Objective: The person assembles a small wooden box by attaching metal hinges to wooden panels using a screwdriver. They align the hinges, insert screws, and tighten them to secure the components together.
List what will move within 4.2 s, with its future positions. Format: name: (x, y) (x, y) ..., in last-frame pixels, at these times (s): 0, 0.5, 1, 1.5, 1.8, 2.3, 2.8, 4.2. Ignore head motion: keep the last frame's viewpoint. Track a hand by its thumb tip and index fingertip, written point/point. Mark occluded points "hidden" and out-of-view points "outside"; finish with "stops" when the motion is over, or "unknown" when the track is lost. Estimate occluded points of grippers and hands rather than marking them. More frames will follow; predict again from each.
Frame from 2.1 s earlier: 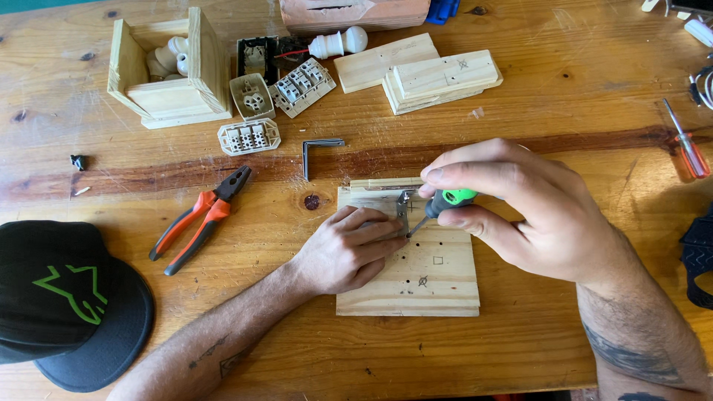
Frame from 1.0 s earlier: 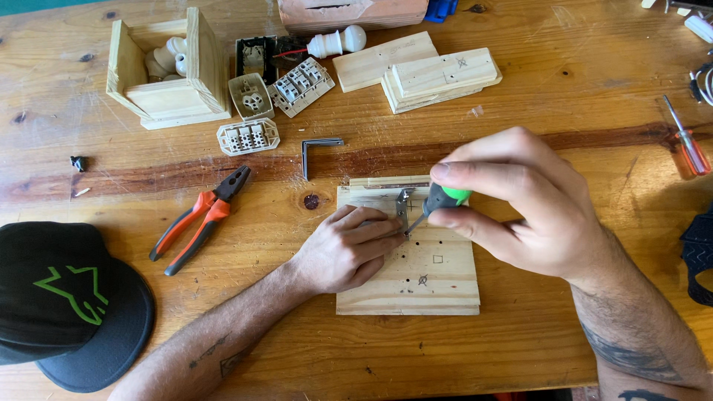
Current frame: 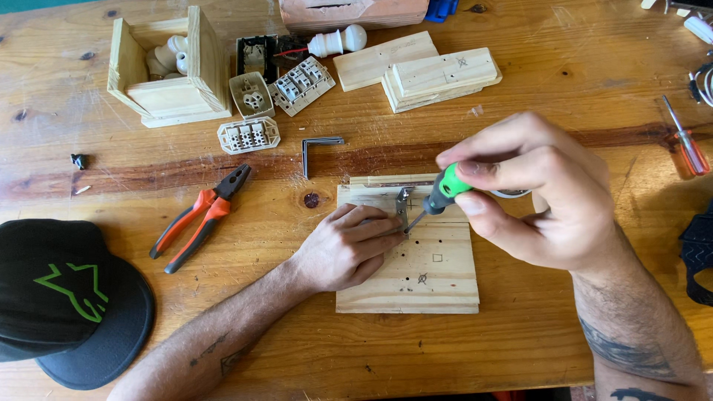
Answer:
right hand: (463, 194)/(471, 179) (454, 200)/(466, 180) (443, 209)/(467, 183) (446, 221)/(455, 192) (449, 214)/(464, 188) (453, 211)/(469, 198) (461, 196)/(470, 190) (457, 203)/(472, 193)

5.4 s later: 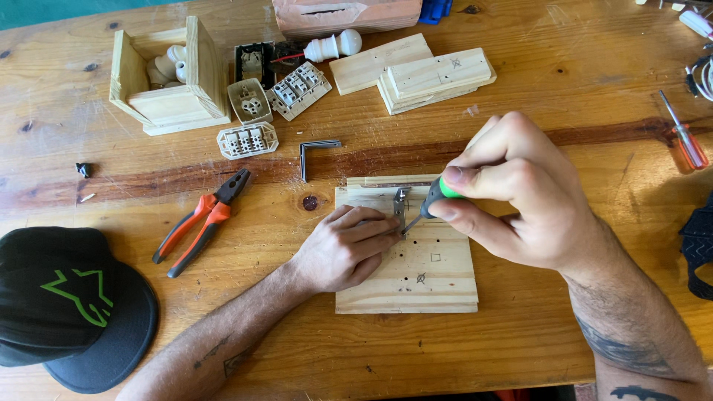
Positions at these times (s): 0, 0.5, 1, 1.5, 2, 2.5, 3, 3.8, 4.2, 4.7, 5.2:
green and black screwdriver: (433, 202) (426, 209) (429, 195) (481, 169) (426, 186) (462, 184) (487, 173) (500, 165) (517, 150) (518, 149) (526, 146)
square wooden panel with attached side piece: (405, 247) (405, 247) (405, 247) (405, 247) (403, 246) (408, 239) (404, 233) (413, 239) (410, 251) (418, 243) (413, 234)
left hand: (384, 246)/(399, 237) (387, 248)/(400, 237) (386, 249)/(401, 236) (390, 262)/(401, 256) (404, 299)/(451, 319) (329, 249)/(390, 235) (385, 296)/(384, 275) (365, 252)/(345, 234) (382, 310)/(359, 299) (432, 396)/(443, 381) (393, 298)/(434, 276)
right hand: (439, 205)/(454, 181) (433, 227)/(442, 195) (417, 214)/(428, 176) (444, 167)/(444, 157) (402, 197)/(395, 170) (442, 209)/(423, 161) (455, 193)/(445, 160) (464, 177)/(451, 145) (480, 160)/(472, 132) (484, 160)/(475, 134) (487, 157)/(481, 131)

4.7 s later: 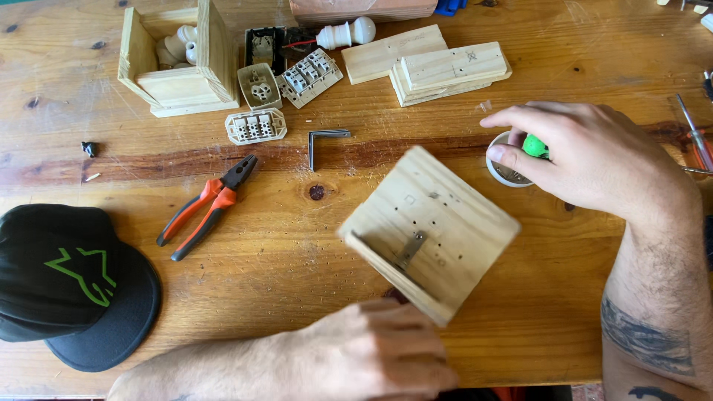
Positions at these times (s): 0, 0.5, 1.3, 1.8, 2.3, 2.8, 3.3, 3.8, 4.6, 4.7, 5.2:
green and black screwdriver: (535, 146) (544, 143) (538, 139) (494, 66) (472, 89) (429, 144) (443, 150) (445, 153) stops
square wooden panel with attached side piece: (428, 236) (421, 228) (423, 235) (419, 258) stops
small wooden plank with crossed circle mark: (453, 65) (453, 65) (453, 65) (456, 67) (438, 107) (403, 155) stops
metal L-shaped bracket: (320, 136) (320, 136) (320, 136) (320, 136) (320, 136) (320, 136) (329, 132) (336, 110) (403, 144) stops
left hand: (438, 389)/(449, 375) (399, 291)/(442, 270) (411, 296)/(439, 270) (421, 323)/(438, 309) (356, 198)/(362, 196) (313, 148)/(316, 129) (314, 126)/(319, 124) (334, 112)/(341, 107) (406, 180)/(404, 106) (408, 182)/(402, 116) (408, 176)/(400, 125)
right hand: (499, 155)/(491, 128) (502, 153)/(498, 126) (502, 147)/(497, 124) (473, 96)/(476, 38) (457, 136)/(466, 93) (421, 177)/(421, 140) (434, 171)/(433, 146) stops

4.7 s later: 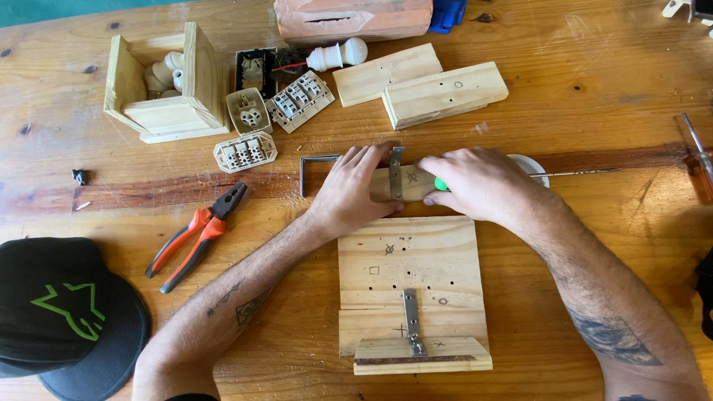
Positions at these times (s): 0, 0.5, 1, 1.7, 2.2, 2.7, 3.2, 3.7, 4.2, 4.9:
green and black screwdriver: (441, 183) (443, 181) (443, 182) (442, 182) (443, 182) (443, 183) (531, 153) (522, 174) (440, 169) (411, 179)
right hand: (431, 199)/(428, 171) (428, 201)/(426, 173) (429, 200)/(428, 173) (429, 200)/(426, 171) (429, 200)/(426, 171) (429, 201)/(425, 169) (516, 165)/(519, 168) (515, 183)/(527, 179) (422, 173)/(419, 165) (404, 170)/(394, 161)

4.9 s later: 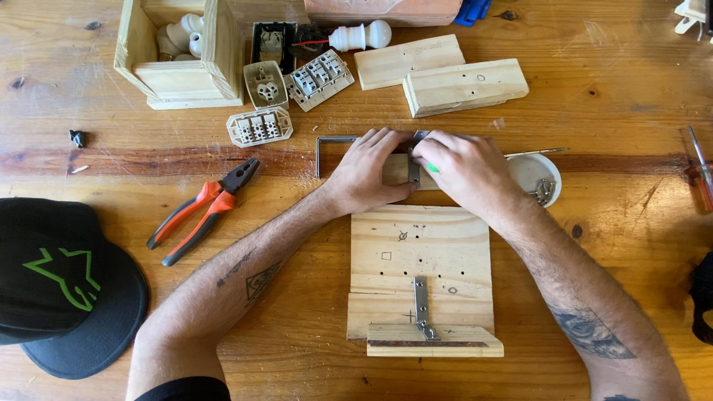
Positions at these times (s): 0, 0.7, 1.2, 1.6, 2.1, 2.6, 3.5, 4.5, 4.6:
green and black screwdriver: (432, 167) (434, 164) (434, 166) (531, 129) (523, 87) (521, 95) (469, 78) (479, 75) (477, 73)
right hand: (426, 158)/(417, 148) (424, 160)/(422, 148) (422, 160)/(421, 149) (470, 116)/(487, 134) outside/(535, 72) (548, 19)/(527, 86) (479, 26)/(506, 8) (502, 13)/(523, 13) (504, 9)/(526, 13)

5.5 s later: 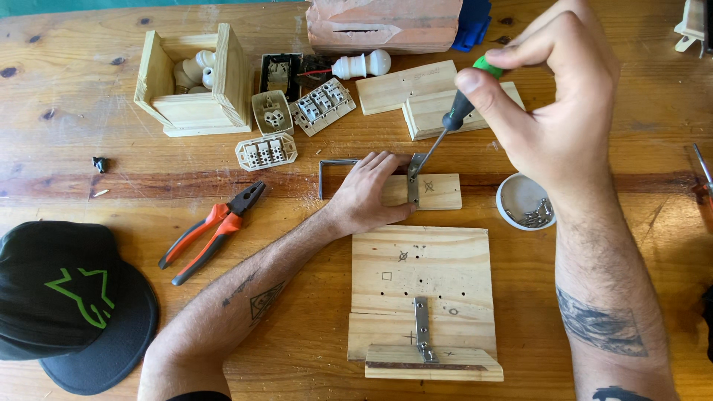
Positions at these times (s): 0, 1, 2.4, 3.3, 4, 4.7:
right hand: (470, 60)/(500, 69) (467, 69)/(482, 77) (494, 73)/(500, 59) (491, 57)/(492, 44) (471, 72)/(476, 48) (450, 98)/(478, 68)

